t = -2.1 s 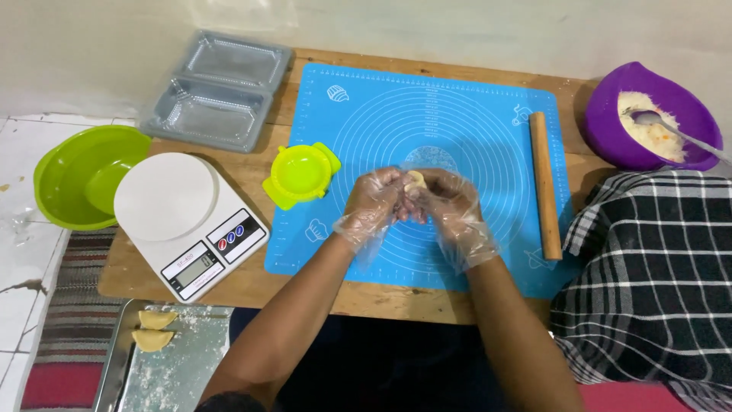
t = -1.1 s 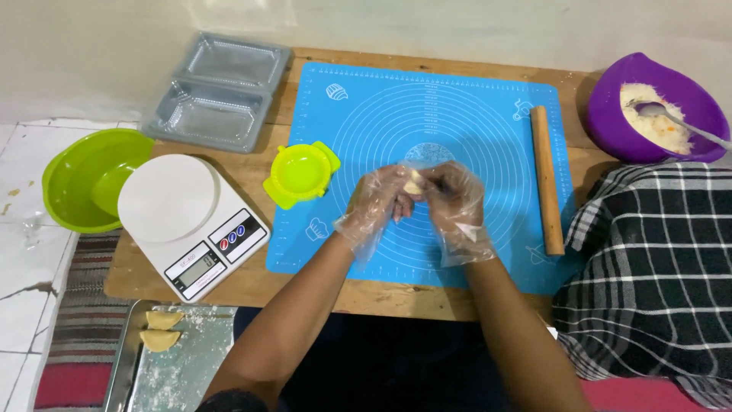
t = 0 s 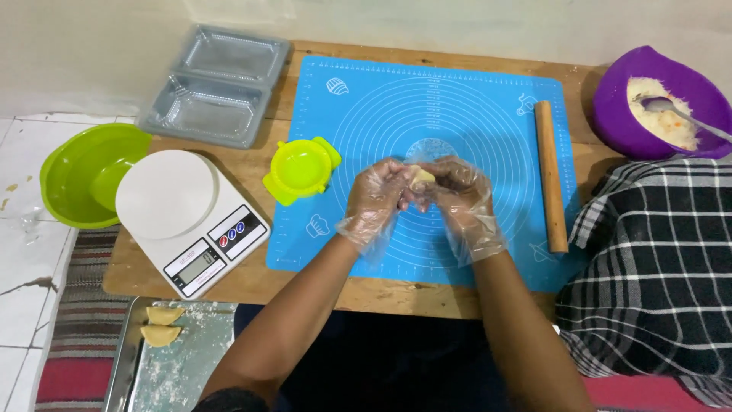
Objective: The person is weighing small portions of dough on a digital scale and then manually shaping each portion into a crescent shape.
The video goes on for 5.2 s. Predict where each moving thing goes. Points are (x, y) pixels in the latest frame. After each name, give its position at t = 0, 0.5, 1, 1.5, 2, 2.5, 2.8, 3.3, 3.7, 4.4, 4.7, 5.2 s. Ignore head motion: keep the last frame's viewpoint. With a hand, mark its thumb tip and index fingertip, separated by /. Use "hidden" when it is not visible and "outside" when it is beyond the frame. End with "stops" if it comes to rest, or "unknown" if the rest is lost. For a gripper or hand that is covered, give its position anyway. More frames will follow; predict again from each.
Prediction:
pale yellow dough piece: (422, 179) (418, 176) (416, 172) (421, 185) (417, 179) (415, 178) (413, 178) (407, 181) (411, 180) (412, 179) (404, 179) (416, 180)
left hand: (410, 169)/(411, 167) (412, 169)/(416, 167) (427, 177)/(420, 166) (415, 177)/(421, 178) (430, 188)/(428, 177) (409, 175)/(409, 169) (419, 182)/(413, 172) (414, 181)/(416, 180) (414, 181)/(414, 178) (404, 176)/(405, 172) (399, 176)/(404, 177) (409, 172)/(421, 184)
right hand: (419, 186)/(422, 166) (433, 174)/(428, 158) (430, 166)/(426, 172) (426, 172)/(426, 173) (426, 168)/(425, 166) (416, 179)/(415, 167) (417, 183)/(422, 175) (412, 188)/(408, 165) (417, 181)/(413, 179) (417, 183)/(417, 176) (422, 179)/(418, 180) (422, 170)/(421, 175)

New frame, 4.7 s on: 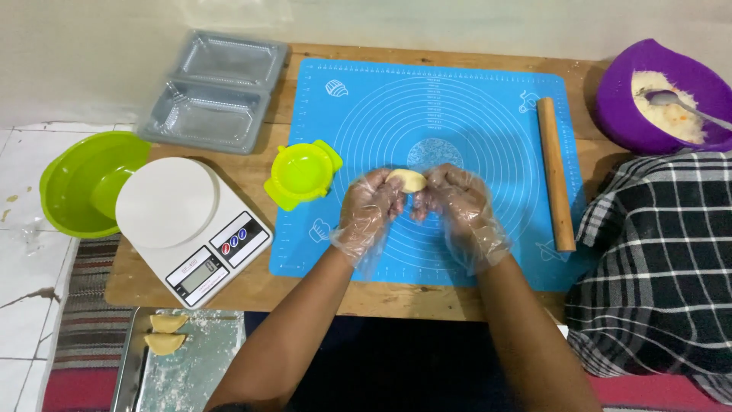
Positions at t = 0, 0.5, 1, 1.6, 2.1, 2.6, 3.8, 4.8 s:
pale yellow dough piece: (407, 181) (419, 182) (420, 185) (419, 186) (423, 184) (428, 184) (421, 180) (418, 180)
left hand: (402, 177)/(407, 179) (412, 174)/(424, 186) (409, 179)/(411, 188) (418, 189)/(410, 183) (412, 181)/(416, 180) (405, 169)/(422, 175) (411, 175)/(411, 182) (408, 175)/(411, 169)
right hand: (426, 180)/(421, 182) (425, 171)/(424, 176) (419, 182)/(417, 174) (422, 179)/(423, 170) (420, 182)/(416, 169) (431, 173)/(427, 168) stops

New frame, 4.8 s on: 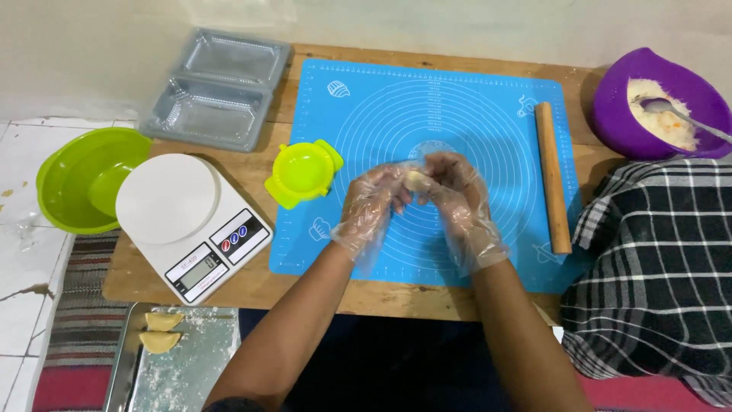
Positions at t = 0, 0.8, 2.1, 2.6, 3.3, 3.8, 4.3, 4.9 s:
left hand: (406, 175)/(408, 169) (422, 185)/(410, 165) (408, 181)/(395, 175) (410, 185)/(404, 173) (419, 190)/(408, 180) (414, 183)/(408, 177) (418, 182)/(411, 164) (398, 163)/(404, 170)
right hand: (423, 173)/(425, 168) (420, 177)/(428, 168) (429, 175)/(434, 176) (422, 185)/(422, 181) (434, 169)/(435, 170) (422, 178)/(428, 163) (414, 189)/(416, 178) (422, 171)/(422, 174)

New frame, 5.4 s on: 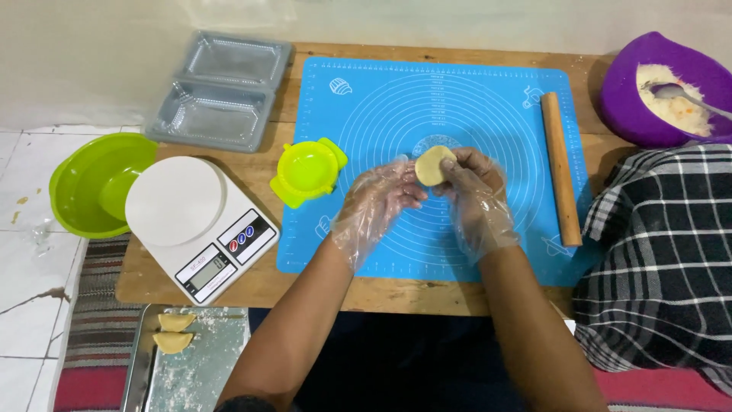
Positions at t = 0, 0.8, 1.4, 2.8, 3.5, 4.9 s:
pale yellow dough piece: (433, 166) (414, 177) (415, 173) (423, 142) stops
left hand: (411, 171)/(416, 165) (413, 173)/(408, 169) (414, 168)/(403, 159) (413, 135)/(409, 136) (417, 137)/(406, 135) (411, 139)/(411, 139)
right hand: (441, 158)/(439, 161) (425, 169)/(426, 168) (418, 175)/(422, 165) (426, 140)/(434, 128) (434, 128)/(437, 125) (429, 139)/(433, 136)

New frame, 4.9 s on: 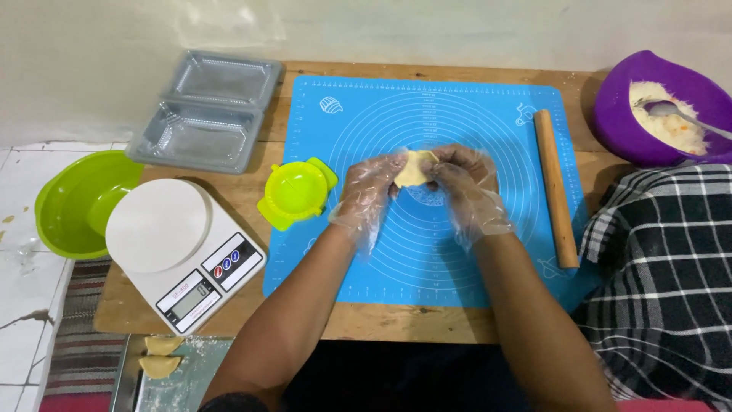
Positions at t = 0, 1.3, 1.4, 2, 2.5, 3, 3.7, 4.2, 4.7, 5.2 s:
right hand: (423, 161)/(427, 157) (415, 169)/(420, 154) (421, 163)/(425, 157) (427, 146)/(424, 149) (422, 154)/(425, 154) (420, 157)/(423, 161) (416, 153)/(414, 145) (410, 172)/(419, 150) (412, 165)/(420, 154) (413, 173)/(417, 159)

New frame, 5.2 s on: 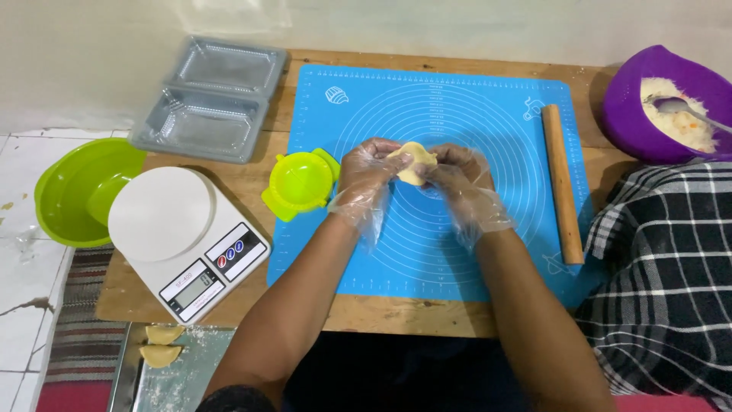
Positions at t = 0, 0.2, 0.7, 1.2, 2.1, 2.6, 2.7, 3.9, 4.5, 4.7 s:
left hand: (412, 156)/(400, 146) (414, 155)/(403, 144) (417, 162)/(405, 148) (408, 154)/(402, 147) (405, 153)/(406, 156) (421, 166)/(413, 153) (417, 165)/(409, 154) (415, 162)/(404, 146) stops
right hand: (418, 167)/(423, 152) (424, 158)/(430, 153) (424, 155)/(433, 148) (434, 155)/(440, 149) (420, 150)/(425, 155) (427, 149)/(434, 139) (429, 144)/(433, 146) (423, 157)/(428, 142) (414, 164)/(420, 155) (424, 153)/(427, 153)

